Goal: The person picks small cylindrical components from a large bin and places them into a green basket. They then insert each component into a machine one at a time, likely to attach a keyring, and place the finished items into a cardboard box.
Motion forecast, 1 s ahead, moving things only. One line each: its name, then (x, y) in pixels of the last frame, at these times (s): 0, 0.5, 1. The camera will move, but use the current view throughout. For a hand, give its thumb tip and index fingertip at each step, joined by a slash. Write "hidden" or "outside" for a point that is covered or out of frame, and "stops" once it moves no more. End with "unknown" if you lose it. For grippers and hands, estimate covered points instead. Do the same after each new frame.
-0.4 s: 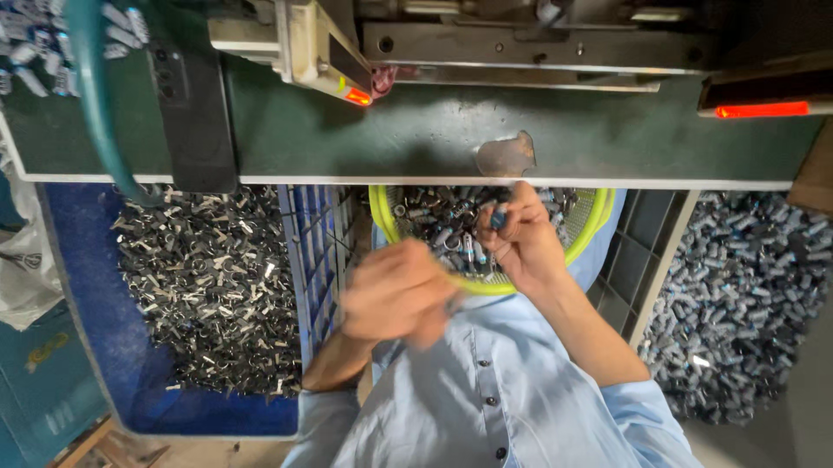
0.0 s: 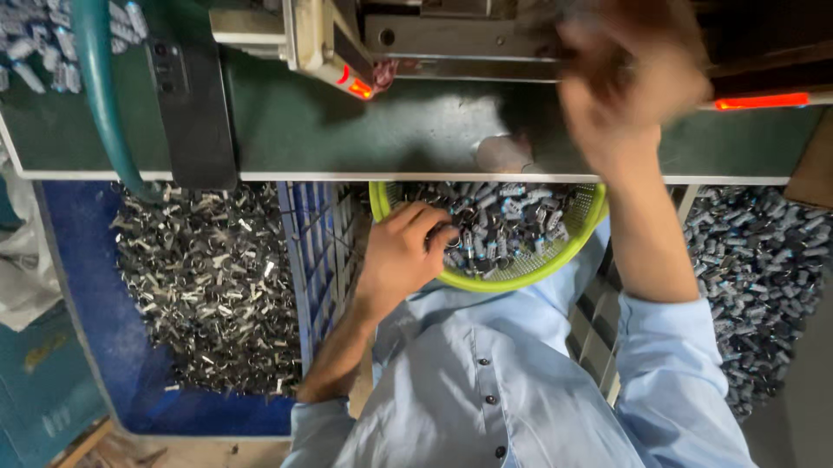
left hand: (449, 233)/(443, 223) (484, 190)/(463, 199) (488, 254)/(480, 245)
right hand: (590, 42)/(594, 43) (575, 98)/(559, 99) (486, 250)/(489, 243)

